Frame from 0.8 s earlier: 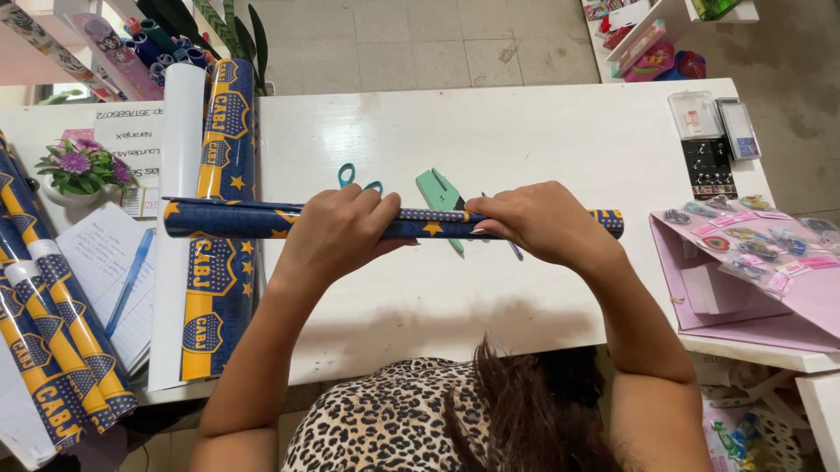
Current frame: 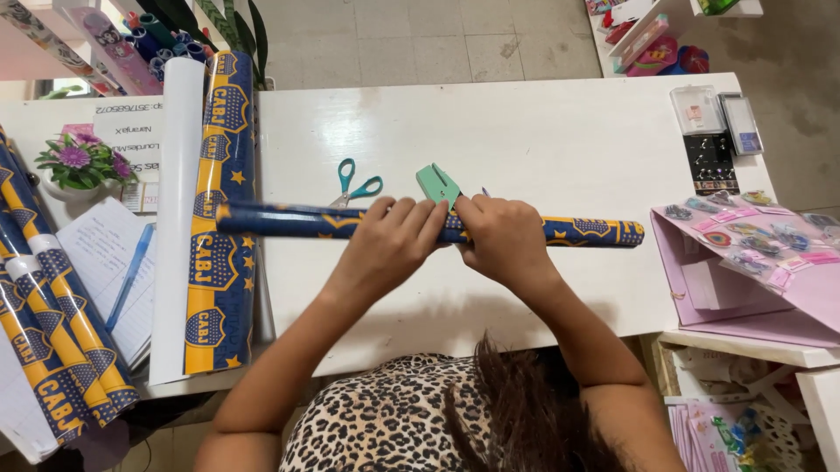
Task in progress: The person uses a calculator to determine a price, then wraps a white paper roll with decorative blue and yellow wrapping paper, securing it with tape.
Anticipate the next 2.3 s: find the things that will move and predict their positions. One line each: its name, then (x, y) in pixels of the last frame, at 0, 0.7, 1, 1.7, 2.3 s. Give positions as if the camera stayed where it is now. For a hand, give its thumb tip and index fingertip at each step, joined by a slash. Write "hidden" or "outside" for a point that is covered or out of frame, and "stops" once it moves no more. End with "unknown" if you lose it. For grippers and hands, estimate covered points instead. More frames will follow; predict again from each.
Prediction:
mint green stapler: (441, 190) (441, 190) (441, 190) (444, 152) (434, 178)
left hand: (446, 235)/(442, 206) (416, 234)/(423, 209) (409, 237)/(424, 226) (402, 231)/(417, 220) (405, 223)/(416, 203)
right hand: (469, 235)/(466, 214) (461, 238)/(455, 216) (435, 264)/(444, 216) (441, 180)/(462, 143) (423, 191)/(450, 181)

